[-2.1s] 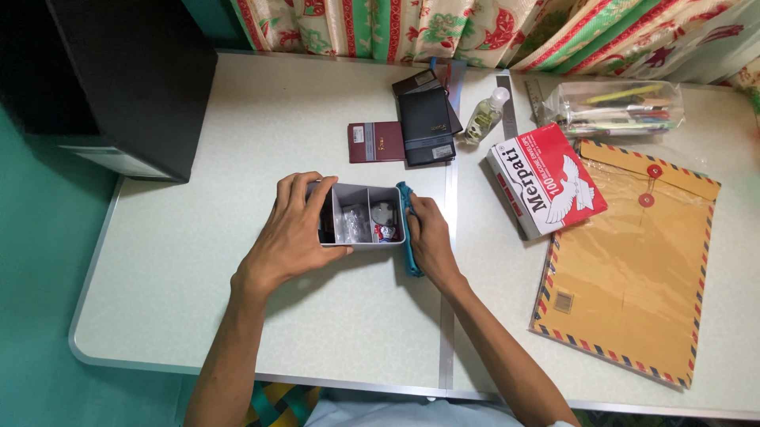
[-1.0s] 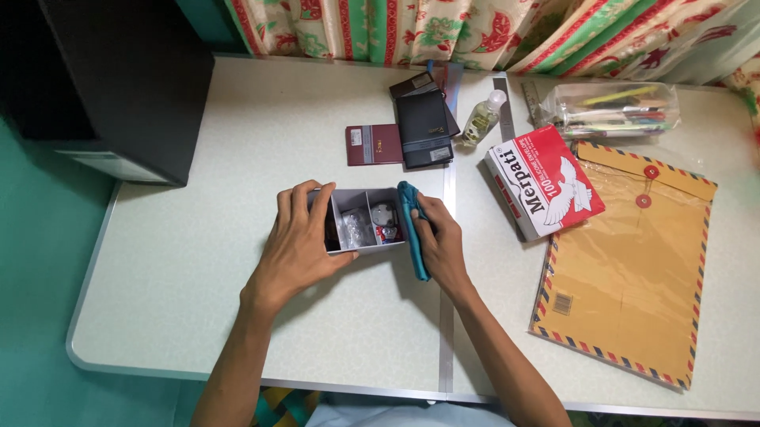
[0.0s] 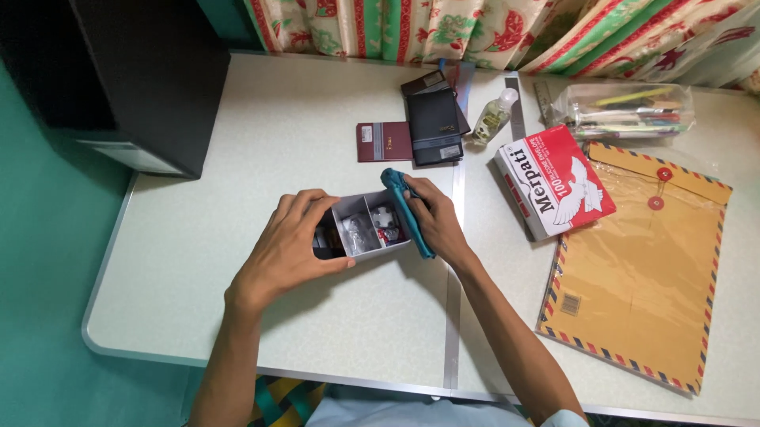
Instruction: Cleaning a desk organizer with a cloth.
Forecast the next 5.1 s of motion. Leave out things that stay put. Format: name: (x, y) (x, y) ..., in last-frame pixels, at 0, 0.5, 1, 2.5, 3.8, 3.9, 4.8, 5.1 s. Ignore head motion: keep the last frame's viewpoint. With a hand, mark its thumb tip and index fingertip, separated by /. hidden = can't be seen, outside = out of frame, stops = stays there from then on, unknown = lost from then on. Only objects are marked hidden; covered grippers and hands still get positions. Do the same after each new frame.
gray three-compartment desk organizer: (359, 227) (335, 224) (339, 209) (336, 216) (351, 221) (350, 218) (354, 226) (361, 239)
folded teal cloth: (407, 213) (413, 246) (375, 219) (377, 230) (404, 220) (405, 226) (411, 239) (421, 235)
left hand: (349, 276)/(331, 203) (318, 268)/(296, 163) (343, 187)/(305, 146) (344, 185)/(321, 156) (337, 266)/(323, 188) (335, 266)/(322, 188) (347, 272)/(328, 194) (341, 255)/(324, 207)
right hand: (408, 193)/(398, 178) (409, 225)/(397, 213) (372, 199)/(367, 181) (374, 208)/(369, 192) (407, 200)/(401, 183) (405, 207)/(402, 190) (410, 217)/(408, 203) (418, 215)/(418, 197)

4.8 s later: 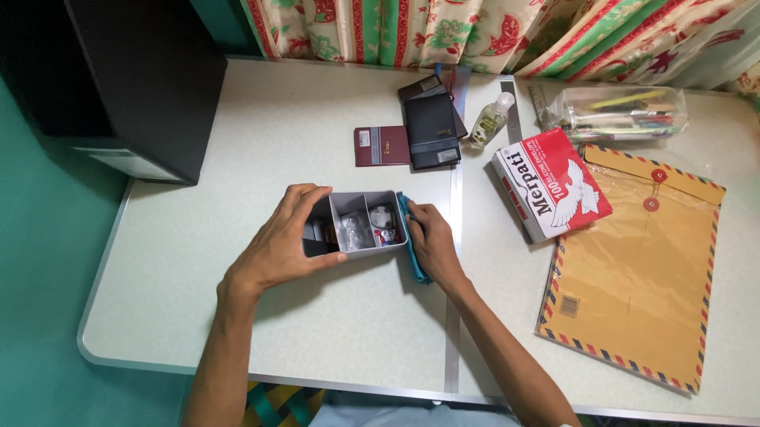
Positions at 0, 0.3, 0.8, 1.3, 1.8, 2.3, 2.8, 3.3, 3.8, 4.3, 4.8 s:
gray three-compartment desk organizer: (354, 225) (361, 238) (378, 257) (383, 250) (370, 232) (357, 225) (358, 224) (356, 224) (363, 228) stops
folded teal cloth: (411, 238) (421, 235) (417, 232) (414, 242) (411, 245) (395, 252) (394, 242) (388, 224) (393, 211) (402, 215) (402, 214)
left hand: (347, 270)/(329, 193) (342, 254)/(325, 206) (396, 328)/(345, 247) (402, 308)/(364, 231) (386, 286)/(362, 221) (379, 240)/(365, 209) (394, 258)/(366, 226) (395, 259)/(368, 225) (397, 264)/(370, 229) (397, 278)/(375, 235) (399, 277)/(374, 233)
right hand: (410, 217)/(408, 203) (418, 214)/(417, 197) (421, 216)/(423, 192) (412, 228)/(406, 211) (413, 224)/(407, 200) (394, 233)/(392, 216) (396, 223)/(394, 201) (390, 205)/(388, 189) (394, 188)/(390, 171) (400, 194)/(385, 180) (401, 193)/(385, 181)

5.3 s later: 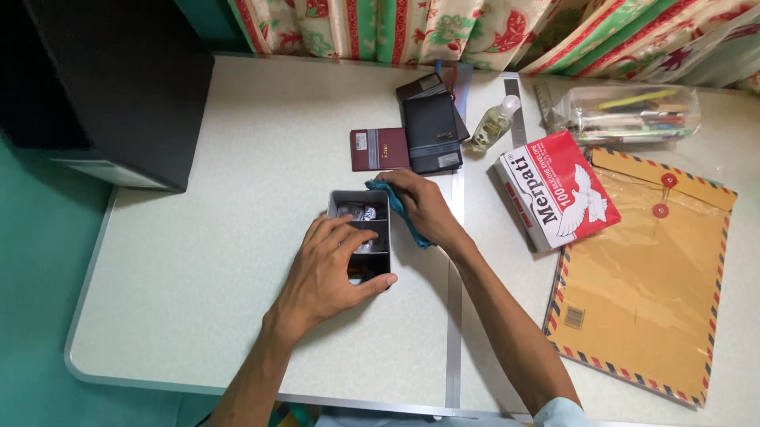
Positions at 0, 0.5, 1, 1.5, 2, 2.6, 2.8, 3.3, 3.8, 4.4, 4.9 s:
folded teal cloth: (401, 212) (390, 228) (393, 246) (393, 256) (391, 253) (391, 234) (391, 234) (392, 248) (390, 241) (389, 228) (386, 217)
left hand: (394, 288)/(368, 241) (391, 271)/(370, 239) (376, 261)/(371, 233) (375, 267)/(370, 237) stops
right hand: (398, 192)/(381, 177) (394, 210)/(390, 192) (398, 225)/(394, 204) (396, 233)/(394, 212) (396, 230)/(395, 212) (393, 212)/(389, 196) (403, 208)/(390, 189) (397, 238)/(394, 214) (396, 226)/(391, 205) (394, 217)/(391, 196) (392, 203)/(386, 184)

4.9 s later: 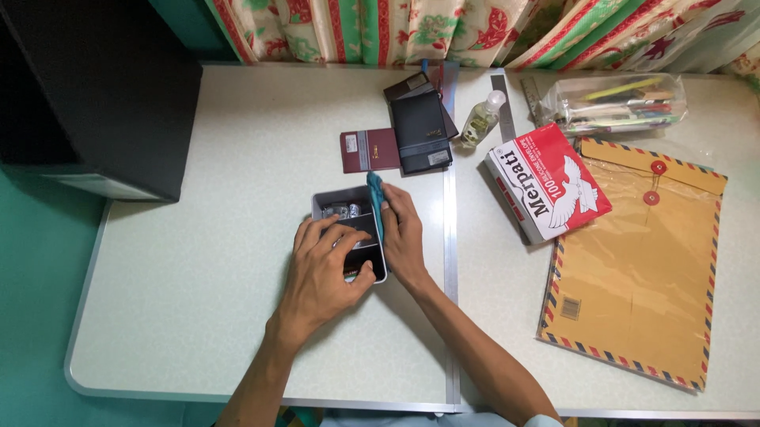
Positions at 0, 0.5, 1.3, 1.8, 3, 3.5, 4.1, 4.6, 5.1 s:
folded teal cloth: (379, 217) (378, 215) (382, 235) (384, 251) (382, 239) (379, 217) (381, 212) (383, 245) (384, 249)
left hand: (369, 268)/(364, 242) (368, 269)/(363, 243) (368, 267)/(362, 241) (368, 263)/(361, 239) (384, 269)/(361, 241) stops
right hand: (385, 203)/(378, 184) (383, 200)/(371, 181) (388, 217)/(378, 194) (387, 232)/(380, 210) (382, 220)/(379, 200) (384, 199)/(377, 177) (388, 188)/(376, 170) (388, 225)/(384, 204) (389, 228)/(387, 207)

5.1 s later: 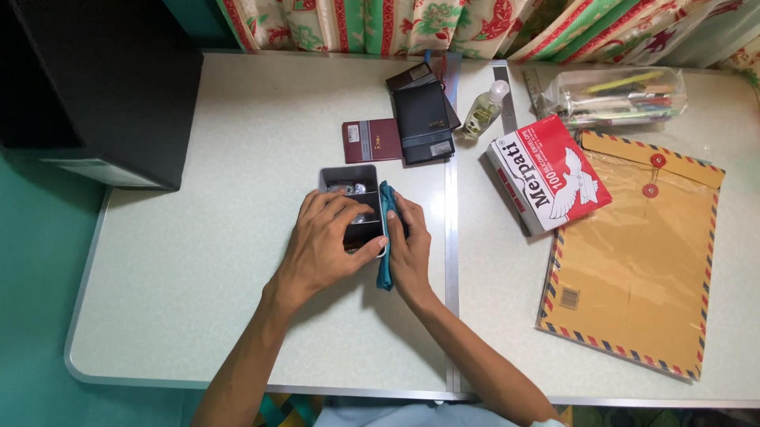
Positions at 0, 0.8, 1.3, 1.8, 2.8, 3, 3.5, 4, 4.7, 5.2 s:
folded teal cloth: (386, 235) (389, 244) (390, 267) (392, 273) (380, 212) (379, 215) (387, 240) (392, 256) (382, 223) (379, 216)
left hand: (385, 249)/(364, 216) (386, 250)/(364, 218) (373, 235)/(368, 213) (372, 243)/(365, 219) (368, 235)/(359, 217) (371, 235)/(359, 217) (365, 228)/(356, 214) (367, 233)/(356, 216) stops
right hand: (391, 213)/(390, 193) (394, 221)/(389, 199) (396, 250)/(388, 226) (397, 254)/(391, 228) (381, 189)/(374, 171) (380, 192)/(375, 175) (389, 220)/(381, 199) (396, 236)/(385, 217) (384, 200)/(376, 183) (380, 191)/(373, 174)

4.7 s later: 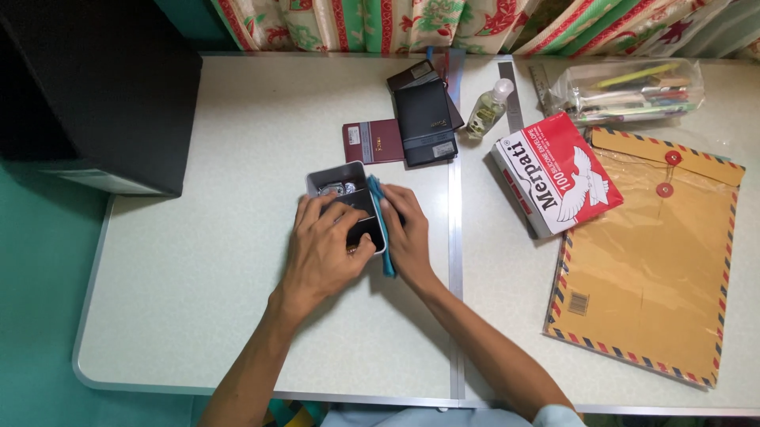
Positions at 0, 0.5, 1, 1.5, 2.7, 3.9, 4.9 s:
folded teal cloth: (382, 225) (379, 218) (383, 238) (385, 229) (393, 254) (396, 271) (392, 252)
right hand: (384, 202)/(375, 185) (379, 193)/(373, 175) (385, 215)/(380, 200) (387, 202)/(380, 184) (393, 230)/(386, 207) (394, 243)/(385, 226) (390, 224)/(382, 203)

